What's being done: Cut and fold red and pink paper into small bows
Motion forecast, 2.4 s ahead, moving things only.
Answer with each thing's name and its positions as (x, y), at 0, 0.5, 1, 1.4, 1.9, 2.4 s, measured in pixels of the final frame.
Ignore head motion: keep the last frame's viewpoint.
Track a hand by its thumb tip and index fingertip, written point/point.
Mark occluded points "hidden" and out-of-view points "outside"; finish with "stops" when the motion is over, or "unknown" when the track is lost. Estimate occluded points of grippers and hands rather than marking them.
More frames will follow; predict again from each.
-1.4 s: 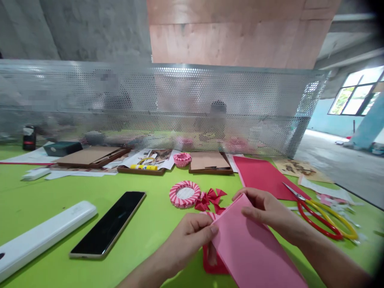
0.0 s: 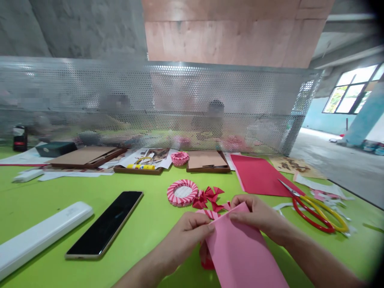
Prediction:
pink paper sheet: (243, 253) (238, 252) (238, 244) (240, 232) (235, 232) (218, 210)
left hand: (219, 227)/(216, 247) (215, 219)/(211, 241) (205, 210)/(202, 224) (193, 193)/(203, 196) (204, 204)/(207, 209) (191, 194)/(192, 195)
right hand: (229, 215)/(236, 215) (235, 202)/(242, 212) (236, 204)/(232, 209) (237, 197)/(226, 195) (241, 216)/(240, 218) (238, 197)/(233, 200)

